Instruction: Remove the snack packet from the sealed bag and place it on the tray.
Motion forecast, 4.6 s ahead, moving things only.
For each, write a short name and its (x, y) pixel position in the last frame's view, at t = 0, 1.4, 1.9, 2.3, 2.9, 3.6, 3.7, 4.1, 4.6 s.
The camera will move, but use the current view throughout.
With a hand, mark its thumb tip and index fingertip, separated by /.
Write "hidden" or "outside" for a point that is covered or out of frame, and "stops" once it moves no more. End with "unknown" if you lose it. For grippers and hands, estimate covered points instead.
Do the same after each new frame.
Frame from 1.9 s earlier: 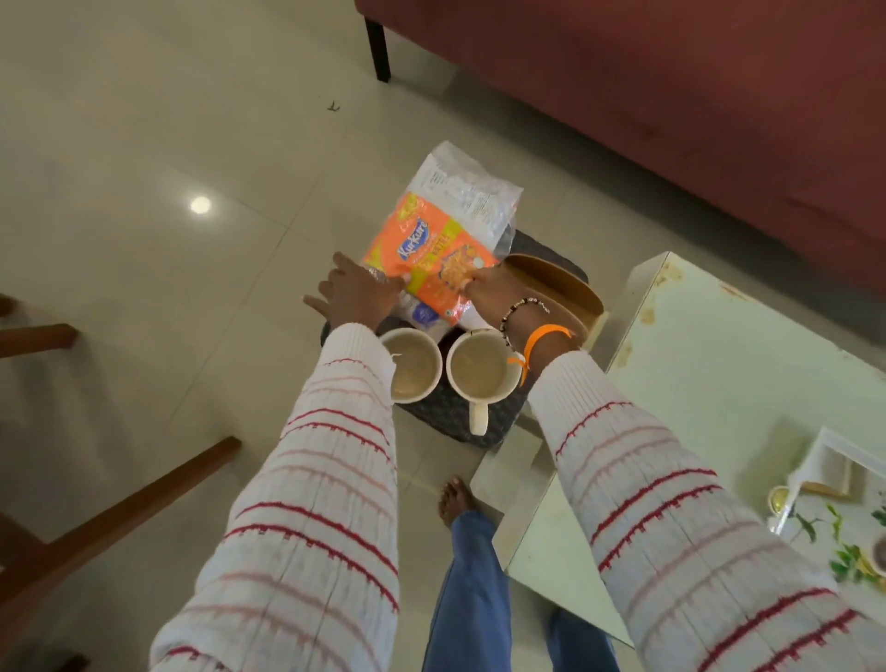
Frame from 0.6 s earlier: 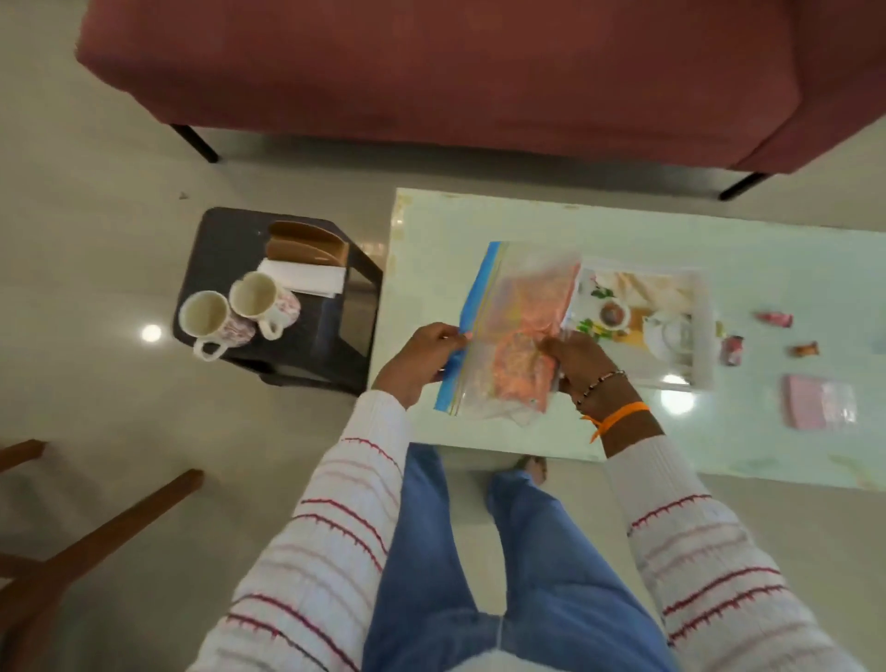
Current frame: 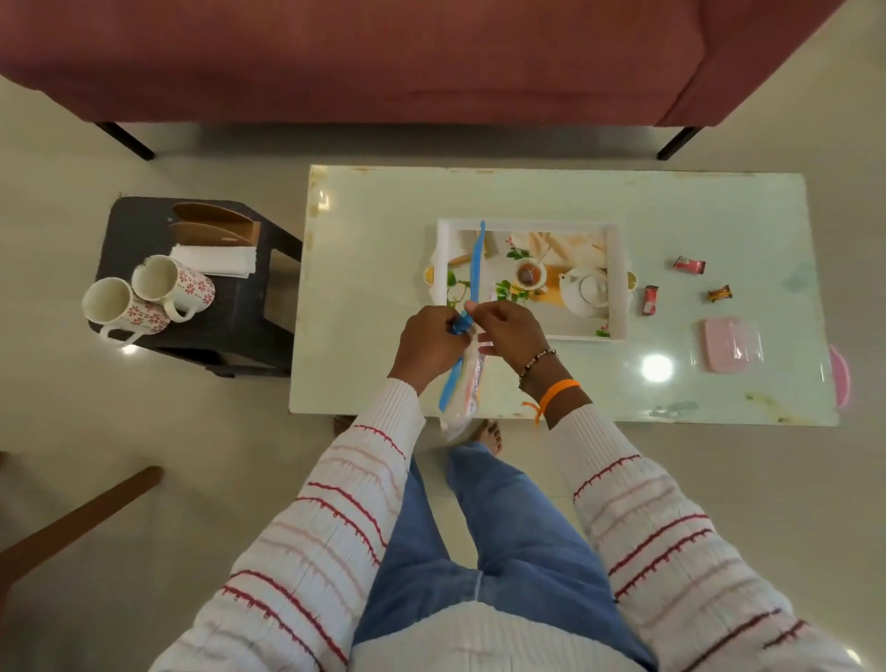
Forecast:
clear zip bag with blue seal: (467, 353) (513, 332) (526, 366) (519, 347) (567, 327) (571, 326) (572, 326) (567, 326) (539, 340)
orange Kurkure snack packet: hidden (495, 348) (508, 337) (501, 336) (670, 292) (626, 302) stops
orange Kurkure snack packet: hidden hidden hidden hidden hidden (481, 355) (480, 355) (475, 357) (498, 365)
left hand: (467, 330)/(465, 332) (475, 326)/(471, 336) (490, 341)/(480, 350) (492, 337)/(493, 325) (547, 329)/(551, 313) (563, 328)/(565, 312) (565, 328)/(565, 312) (562, 331)/(559, 312) (501, 339)/(500, 319)
right hand: (465, 304)/(468, 319) (531, 345)/(517, 341) (510, 349)/(507, 349) (511, 330)/(502, 330) (712, 307)/(701, 291) (663, 309)/(646, 299) (665, 309)/(648, 301) (655, 301)/(637, 294) (547, 340)/(527, 331)

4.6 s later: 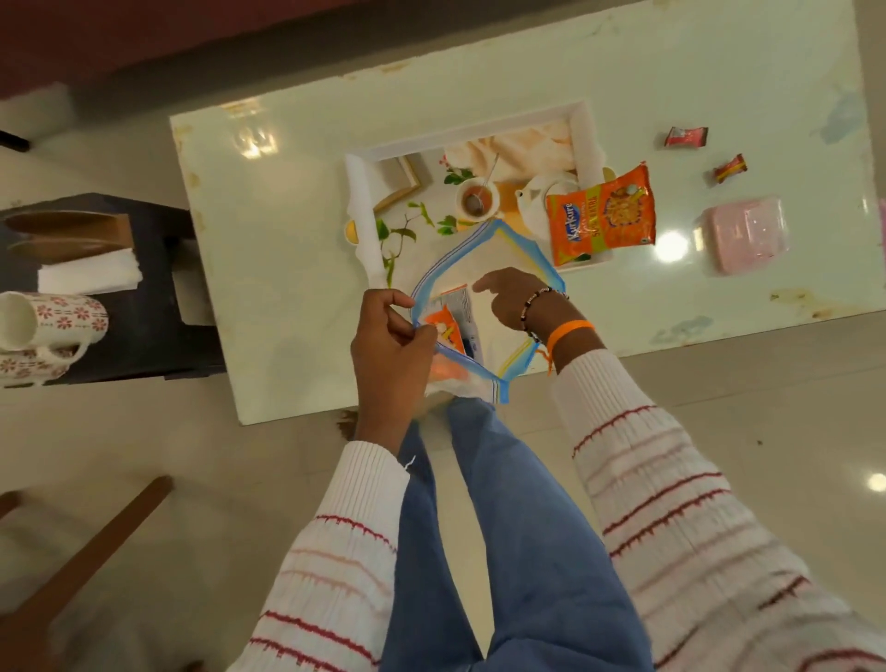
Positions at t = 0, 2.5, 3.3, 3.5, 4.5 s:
clear zip bag with blue seal: (473, 316) (522, 266) (442, 320) (439, 339) (465, 318)
orange Kurkure snack packet: (446, 339) (593, 142) stops
orange Kurkure snack packet: hidden hidden (413, 324) (433, 350) (727, 56)
left hand: (424, 324)/(411, 301) (501, 252)/(489, 238) (387, 320)/(380, 306) (382, 337)/(380, 317) (402, 307)/(407, 298)
right hand: (499, 297)/(477, 286) (666, 91)/(664, 91) (449, 309)/(455, 329) (445, 314)/(448, 321) (723, 108)/(709, 151)

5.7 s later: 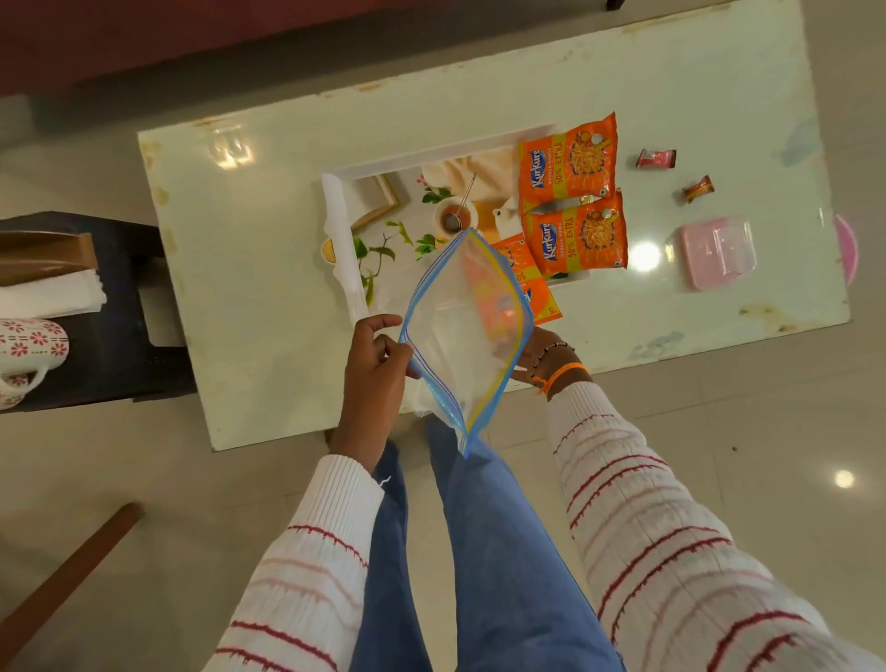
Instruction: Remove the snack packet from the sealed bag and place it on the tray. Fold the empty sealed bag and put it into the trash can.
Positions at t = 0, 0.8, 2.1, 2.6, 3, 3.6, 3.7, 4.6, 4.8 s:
clear zip bag with blue seal: (457, 339) (418, 376) (445, 365) (432, 326) (476, 334) (484, 392) (473, 402) (690, 385) outside
left hand: (405, 344)/(406, 321) (319, 292)/(298, 282) (327, 301)/(333, 342) (408, 322)/(410, 307) (429, 366)/(436, 337) (428, 351)/(470, 361) (462, 396)/(473, 377) (679, 342)/(697, 368) (834, 297)/(806, 304)
right hand: (512, 337)/(493, 338) (451, 379)/(433, 394) (531, 310)/(532, 305) (490, 385)/(496, 379) (515, 374)/(497, 352) (541, 447)/(506, 435) (532, 480)/(502, 468) (733, 436)/(732, 388) outside

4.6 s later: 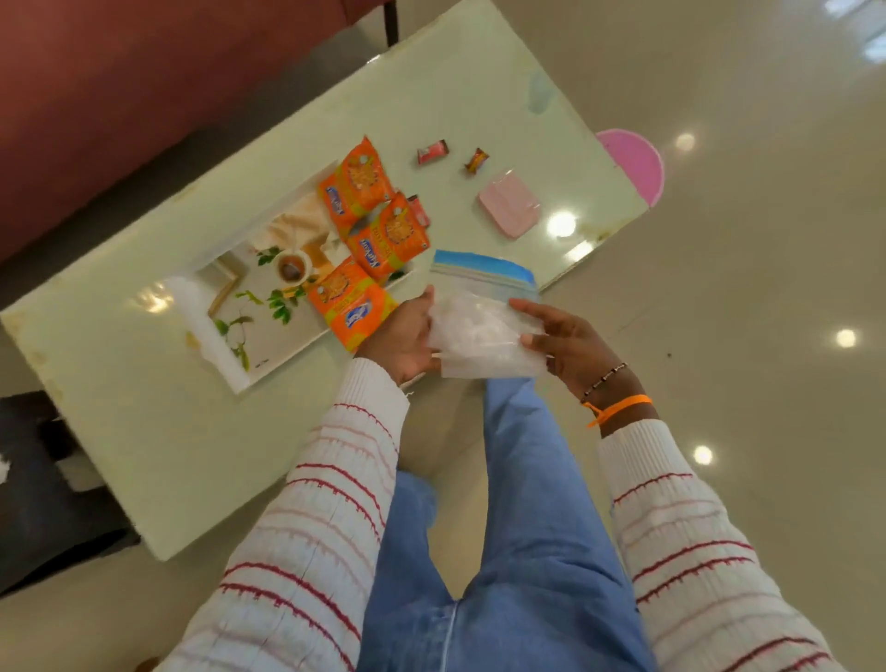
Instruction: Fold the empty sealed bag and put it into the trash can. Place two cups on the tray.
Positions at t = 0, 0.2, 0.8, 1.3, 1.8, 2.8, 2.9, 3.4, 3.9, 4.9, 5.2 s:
clear zip bag with blue seal: (485, 316) (653, 202) (627, 163) (626, 162) (626, 162) hidden hidden hidden hidden hidden hidden
white mug with red flowers: outside outside outside outside outside outside outside outside outside outside (29, 477)
white mug with red flowers: outside outside outside outside outside outside outside outside outside outside (88, 440)
left hand: (438, 287)/(466, 300) (555, 200)/(554, 214) (628, 127)/(642, 126) (610, 123)/(621, 121) (477, 180)/(489, 170) (8, 599)/(11, 581) outside outside outside outside (17, 528)/(32, 533)
right hand: (522, 341)/(512, 304) (670, 235)/(670, 203) (648, 182)/(639, 160) (632, 143)/(620, 140) (519, 173)/(503, 177) (30, 530)/(23, 541) outside outside outside outside (108, 467)/(83, 497)

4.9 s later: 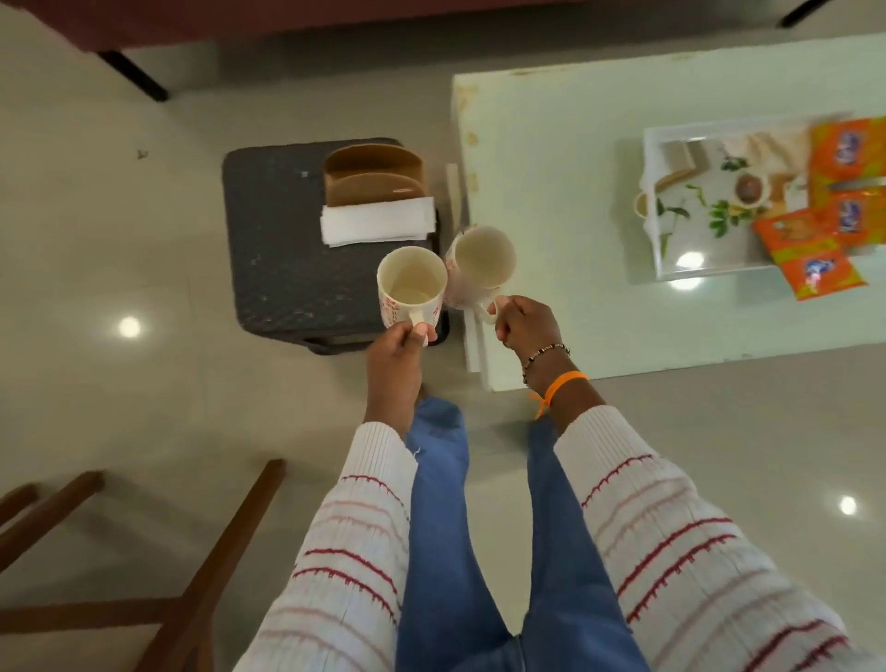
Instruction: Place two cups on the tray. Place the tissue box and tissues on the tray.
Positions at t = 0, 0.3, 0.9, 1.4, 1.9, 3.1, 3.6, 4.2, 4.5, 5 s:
white mug with red flowers: (411, 285) (600, 256) (752, 221) (735, 222) (713, 236) stops
white mug with red flowers: (480, 266) (666, 253) (816, 217) (789, 225) (769, 229) stops
brown wooden tissue holder: (374, 175) (374, 175) (374, 175) (374, 175) (374, 175) (374, 175) (374, 176) (550, 152) (693, 170) (719, 184)
left hand: (420, 325)/(436, 335) (596, 300)/(607, 312) (746, 256)/(751, 266) (735, 255)/(744, 261) (718, 272)/(708, 277) (403, 289)/(416, 280) (378, 261)/(392, 257) (504, 223)/(522, 217) (664, 202)/(664, 180) (727, 190)/(720, 177)
right hand: (500, 301)/(488, 318) (673, 289)/(666, 305) (826, 246)/(823, 258) (800, 256)/(796, 265) (781, 267)/(760, 273) (444, 233)/(443, 234) (395, 188)/(404, 142) (594, 171)/(603, 128) (753, 185)/(760, 144) (775, 190)/(765, 156)

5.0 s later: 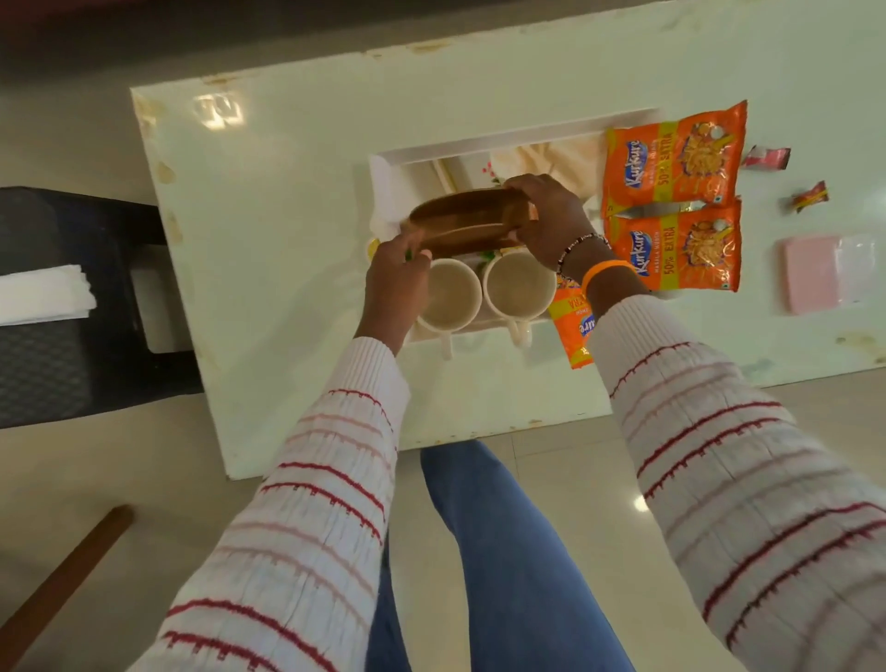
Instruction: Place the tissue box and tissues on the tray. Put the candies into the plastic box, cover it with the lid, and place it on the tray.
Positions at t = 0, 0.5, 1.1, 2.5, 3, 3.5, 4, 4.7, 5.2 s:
stack of white tissues: (46, 295) (46, 295) (46, 295) (383, 264) (473, 230) stops
white printed serving tray: (519, 219) (519, 219) (519, 219) (519, 219) (519, 219) (519, 219) (519, 219) (515, 221) (536, 208)
left hand: (424, 248)/(430, 225) (428, 249)/(440, 245) (124, 329)/(141, 313) (305, 273)/(310, 269) (424, 230)/(411, 222) (419, 240)/(420, 225) (406, 289)/(383, 275) (418, 333)/(405, 314) (445, 318)/(429, 300)
right hand: (516, 234)/(507, 187) (514, 233)/(507, 204) (166, 277)/(164, 279) (396, 263)/(409, 245) (535, 220)/(531, 210) (538, 229)/(523, 216) (755, 278)/(748, 237) (663, 296)/(665, 285) (689, 279)/(692, 267)

